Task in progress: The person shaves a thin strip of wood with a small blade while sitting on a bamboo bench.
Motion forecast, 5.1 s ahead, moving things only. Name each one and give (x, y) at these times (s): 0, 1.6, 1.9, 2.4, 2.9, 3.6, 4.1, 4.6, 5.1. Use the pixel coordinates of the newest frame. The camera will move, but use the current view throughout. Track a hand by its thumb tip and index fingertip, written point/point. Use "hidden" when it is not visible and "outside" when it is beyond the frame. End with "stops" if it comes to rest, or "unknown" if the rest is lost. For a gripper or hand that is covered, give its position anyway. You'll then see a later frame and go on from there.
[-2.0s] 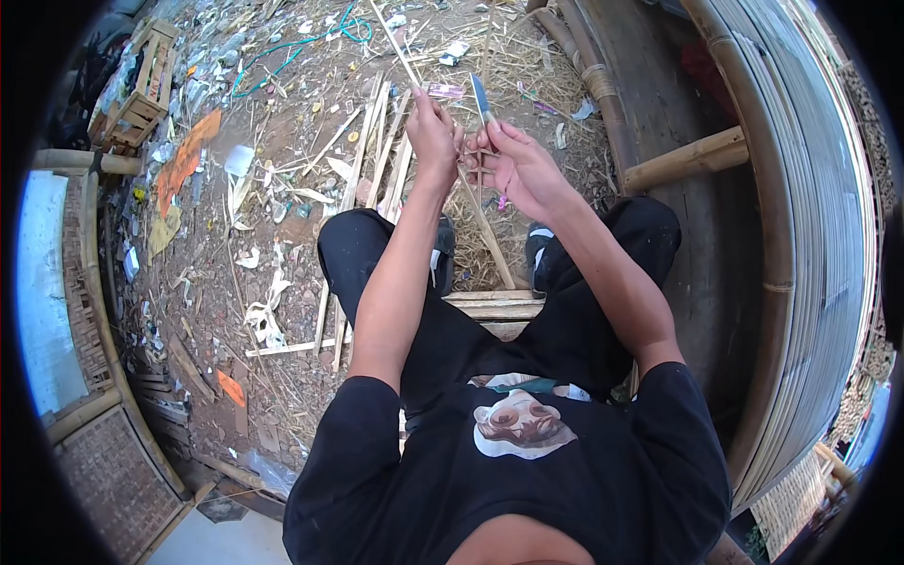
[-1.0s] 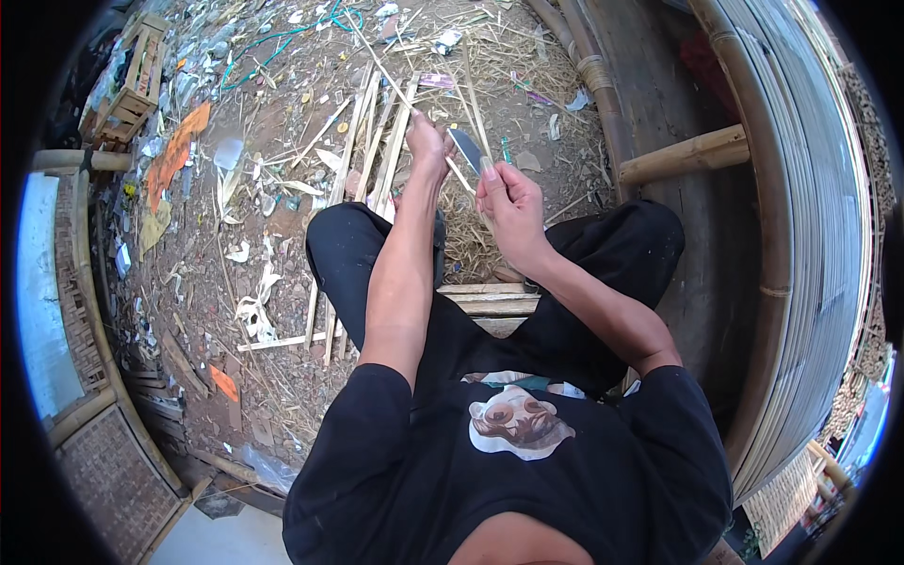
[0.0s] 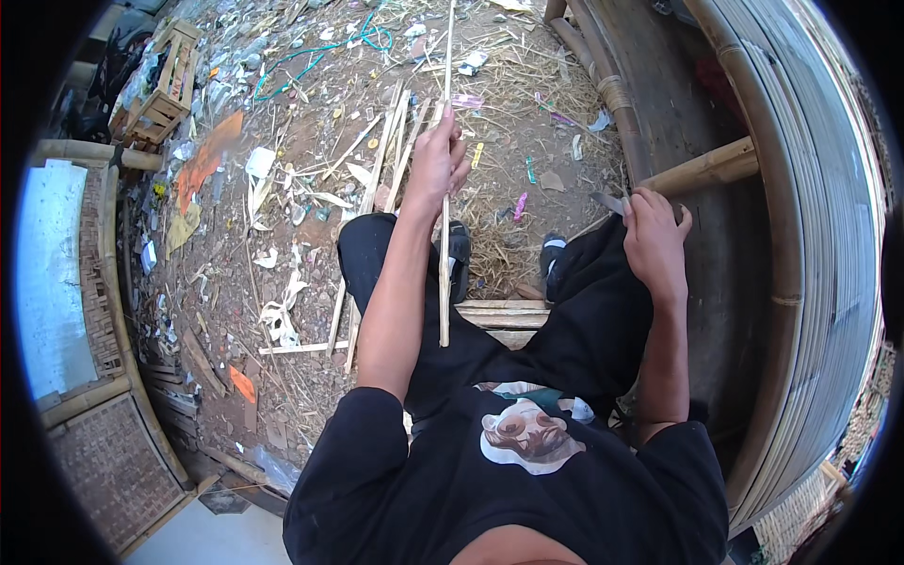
long thin bamboo strip: (446, 155) (496, 157) (498, 160) (488, 160) (492, 155) (488, 157) (489, 157) (492, 165) (498, 165)
small knife: (619, 208) (536, 74) (538, 78) (522, 92) (510, 127) (496, 127) (509, 107) (525, 94) (541, 80)
left hand: (446, 105)/(458, 136) (507, 149)/(503, 176) (509, 154)/(504, 182) (498, 153)/(497, 182) (503, 148)/(500, 174) (502, 146)/(502, 170) (509, 155)/(505, 174) (512, 164)/(503, 184) (519, 175)/(502, 195)
right hand: (628, 196)/(629, 195) (547, 70)/(542, 79) (542, 75)/(538, 83) (530, 93)/(532, 111) (521, 115)/(523, 120) (511, 128)/(510, 143) (520, 108)/(520, 123) (526, 95)/(527, 110) (542, 77)/(542, 92)

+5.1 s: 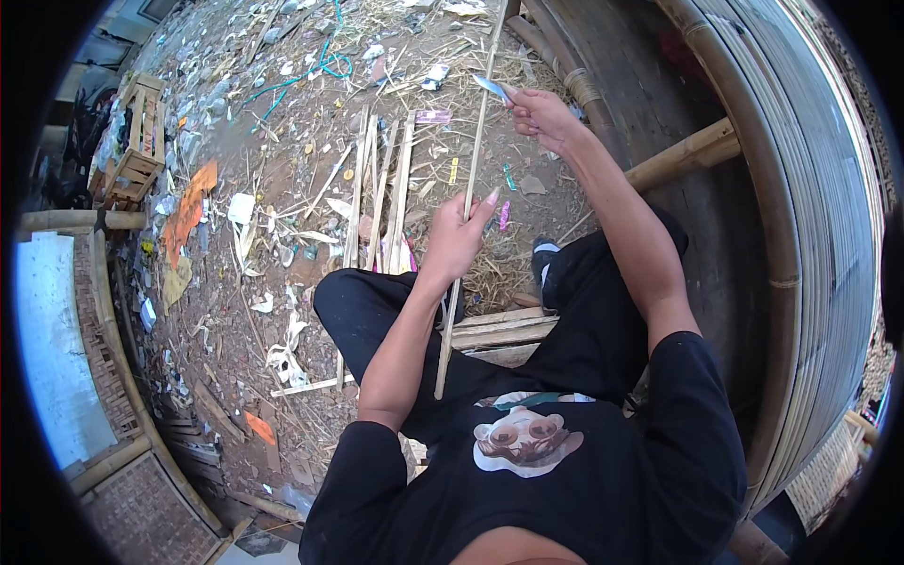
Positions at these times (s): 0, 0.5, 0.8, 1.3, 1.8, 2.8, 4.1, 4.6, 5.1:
long thin bamboo strip: (469, 191) (459, 198) (474, 212) (485, 225) (482, 251) (481, 257) (483, 256) (487, 259) (484, 275)
small knife: (500, 93) (505, 93) (460, 181) (471, 200) (495, 252) (493, 284) (491, 263) (514, 246) (486, 287)
left hand: (492, 197)/(479, 220) (482, 193)/(475, 207) (493, 208)/(489, 219) (494, 287)/(498, 294) (490, 308)/(493, 303) (491, 312)/(483, 322) (483, 311)/(479, 318) (481, 310)/(494, 317) (480, 350)/(495, 333)
right hand: (501, 90)/(502, 105) (518, 86)/(513, 104) (465, 170)/(468, 184) (472, 192)/(474, 205) (497, 250)/(499, 256) (492, 274)/(499, 286) (489, 262)/(498, 276) (510, 246)/(520, 259) (497, 282)/(501, 280)

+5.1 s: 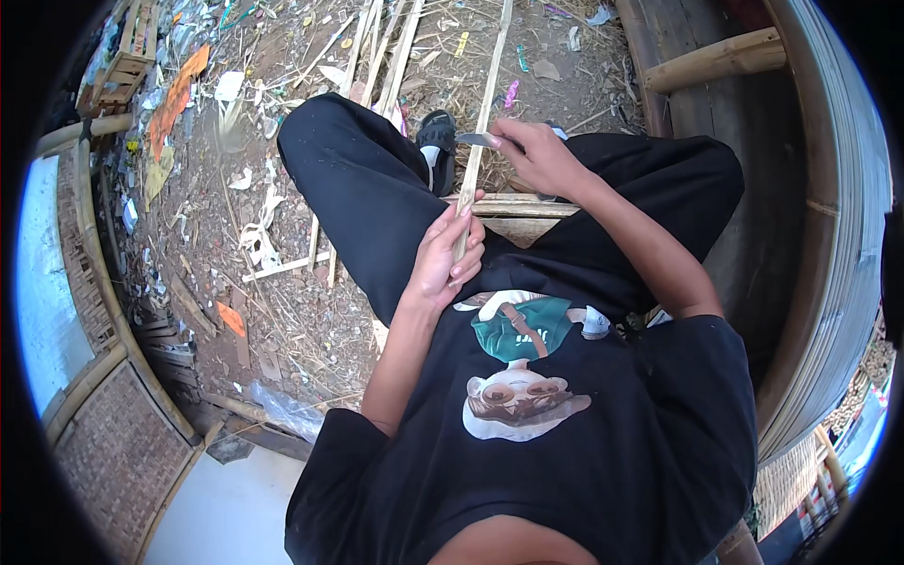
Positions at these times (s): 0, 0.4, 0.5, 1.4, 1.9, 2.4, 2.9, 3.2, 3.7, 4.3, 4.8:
small knife: (484, 140) (498, 116) (491, 127) (493, 146) (503, 86) (502, 86) (505, 93) (502, 97) (506, 73) (499, 71) (504, 79)
left hand: (467, 208)/(487, 192) (476, 206)/(498, 197) (473, 205)/(496, 198) (476, 202)/(498, 197) (466, 195)/(487, 209) (466, 198)/(482, 213) stops
right hand: (497, 135)/(503, 136) (503, 111)/(505, 112) (500, 119)/(502, 120) (498, 143)/(502, 148) (509, 80)/(515, 87) (505, 80)/(511, 87) (504, 90)/(513, 105) (502, 93)/(509, 101) (505, 62)/(510, 67) (496, 54)/(509, 71) (503, 65)/(517, 94)

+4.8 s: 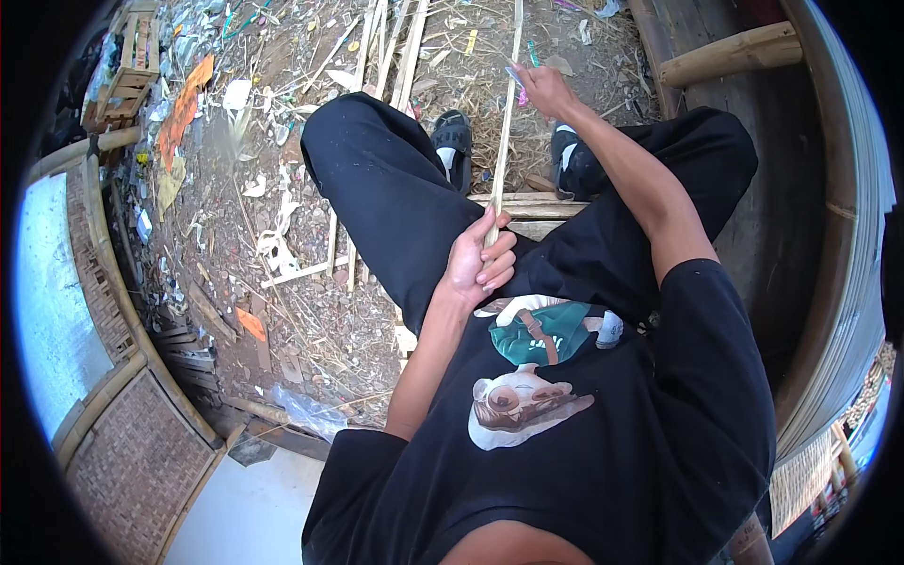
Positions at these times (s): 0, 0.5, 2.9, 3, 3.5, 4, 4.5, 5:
small knife: (517, 78) (526, 65) (507, 95) (508, 98) (508, 106) (512, 90) (514, 75) (511, 70)
right hand: (515, 64)/(531, 92) (524, 57)/(533, 68) (508, 88)/(504, 82) (509, 90)/(505, 83) (507, 97)/(504, 94) (507, 75)/(501, 70) (511, 64)/(509, 58) (513, 61)/(506, 53)

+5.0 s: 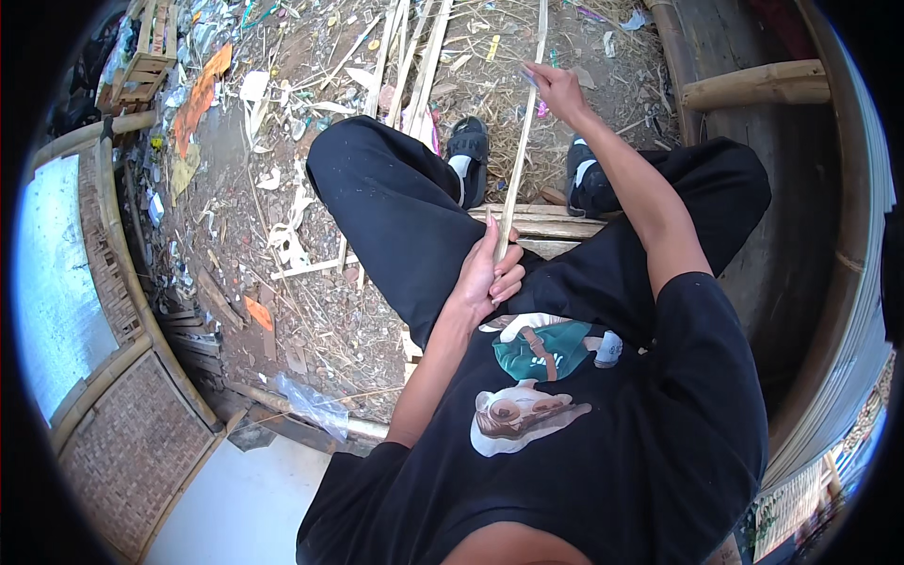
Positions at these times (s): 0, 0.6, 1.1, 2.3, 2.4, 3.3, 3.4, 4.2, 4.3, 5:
small knife: (533, 81) (539, 89) (544, 84) (547, 98) (541, 109) (519, 133) (521, 132) (525, 139) (525, 139) (525, 165)
left hand: (487, 214)/(517, 235) (486, 217)/(513, 241) (491, 212)/(514, 235) (494, 215)/(510, 239) (492, 214)/(508, 238) (493, 205)/(515, 230) (493, 205)/(516, 229) (491, 199)/(516, 226) stops
right hand: (535, 72)/(529, 63) (537, 76)/(533, 69) (540, 74)/(537, 69) (536, 88)/(530, 81) (530, 93)/(524, 87) (520, 121)/(513, 115) (520, 121)/(513, 116) (531, 128)/(519, 126) (532, 128)/(519, 126) (529, 148)/(515, 149)

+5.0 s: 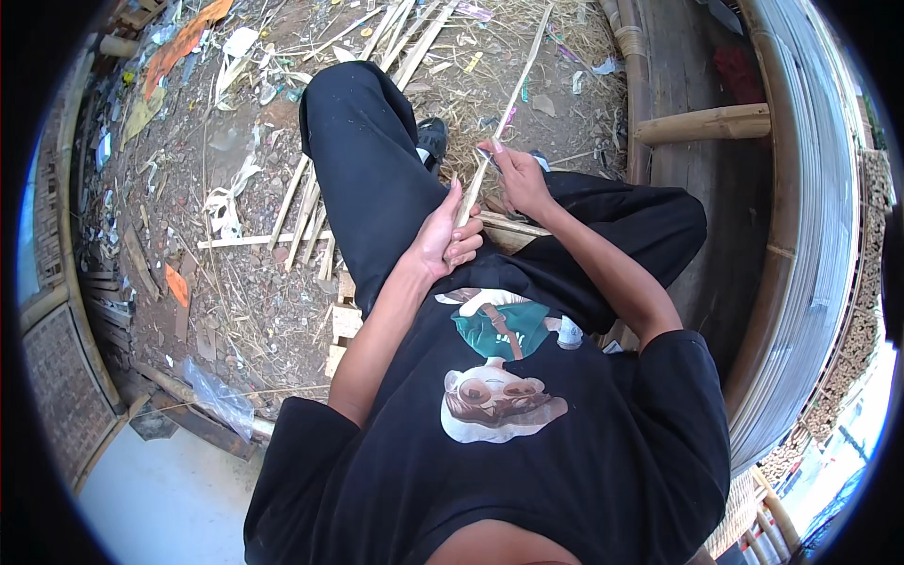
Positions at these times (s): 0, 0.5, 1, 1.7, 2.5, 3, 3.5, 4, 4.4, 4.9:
small knife: (489, 158) (485, 161) (481, 167) (482, 170) hidden hidden hidden hidden (474, 187) (482, 176)
left hand: (454, 175)/(475, 210) (449, 174)/(475, 215) (458, 176)/(480, 212) (462, 177)/(484, 216) (456, 177)/(486, 220) (452, 176)/(487, 216) (461, 177)/(491, 219) (461, 177)/(483, 229) (450, 177)/(486, 220) (446, 175)/(494, 213)
right hand: (498, 142)/(481, 144) (493, 150)/(481, 154) (480, 169)/(474, 138) (477, 163)/(489, 148) (474, 188)/(482, 172) (469, 180)/(483, 156) (476, 184)/(482, 160) (478, 186)/(482, 163) (475, 182)/(475, 162) (484, 160)/(466, 174)

